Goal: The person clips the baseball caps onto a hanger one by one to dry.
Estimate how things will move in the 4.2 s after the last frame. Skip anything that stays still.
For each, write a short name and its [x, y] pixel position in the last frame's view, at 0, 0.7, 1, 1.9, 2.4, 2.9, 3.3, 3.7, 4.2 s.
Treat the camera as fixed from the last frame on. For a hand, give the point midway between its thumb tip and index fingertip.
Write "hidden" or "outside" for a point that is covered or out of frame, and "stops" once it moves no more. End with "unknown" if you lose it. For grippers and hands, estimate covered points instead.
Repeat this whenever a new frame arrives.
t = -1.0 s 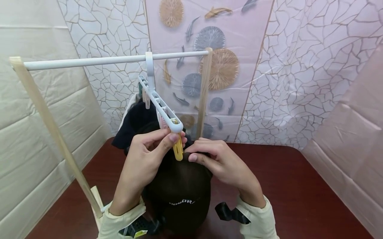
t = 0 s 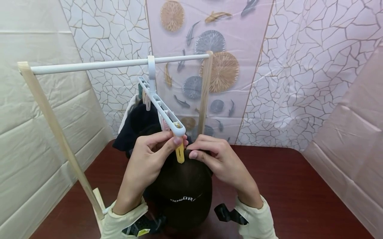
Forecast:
dark brown baseball cap: [181, 188] [183, 188] [183, 187] [189, 186] [188, 184] [200, 181] [201, 177] [207, 170] [211, 168]
left hand: [188, 140] [189, 140] [189, 140] [196, 146] [200, 144] [207, 140] [207, 140] [192, 136] [157, 122]
right hand: [192, 154] [192, 154] [192, 154] [207, 147] [206, 150] [209, 138] [211, 136] [218, 130] [224, 124]

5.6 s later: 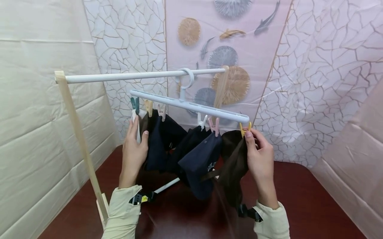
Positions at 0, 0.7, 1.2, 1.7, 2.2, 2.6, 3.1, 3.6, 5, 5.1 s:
pale blue clip hanger: [184, 105] [188, 105] [191, 103] [203, 101] [207, 100] stops
dark brown baseball cap: [233, 167] [233, 167] [237, 152] [249, 142] [249, 135] [248, 131] [250, 127] [253, 130] [259, 129] [259, 129]
white baseball cap: [136, 125] [147, 128] [151, 130] [162, 135] [168, 138] [168, 137] [162, 129] [167, 128] [169, 140] [169, 140]
slate blue baseball cap with white lettering: [200, 163] [200, 163] [200, 163] [200, 163] [200, 163] [232, 144] [235, 143] [235, 141] [240, 145] [240, 145]
black baseball cap: [186, 146] [186, 146] [186, 146] [186, 146] [186, 146] [186, 146] [186, 146] [186, 146] [212, 142] [212, 142]
left hand: [146, 123] [156, 126] [160, 126] [173, 130] [179, 133] [180, 133] [181, 132] [184, 141] [212, 144] [214, 146]
right hand: [248, 129] [242, 139] [245, 135] [258, 132] [253, 131] [242, 133] [242, 134] [232, 143] [252, 142] [251, 142]

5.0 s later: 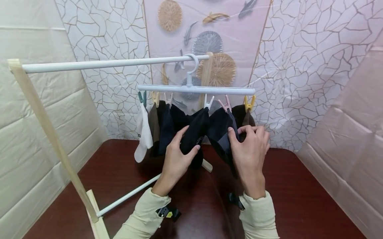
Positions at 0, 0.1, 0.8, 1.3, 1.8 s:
dark brown baseball cap: [245, 118] [245, 118] [254, 118] [245, 123] [242, 129]
slate blue baseball cap with white lettering: [223, 135] [223, 135] [227, 136] [215, 141] [217, 139]
black baseball cap: [195, 133] [196, 133] [206, 139] [200, 132] [201, 133]
left hand: [198, 135] [200, 137] [205, 138] [202, 140] [195, 137]
right hand: [237, 131] [237, 132] [237, 131] [227, 136] [238, 136]

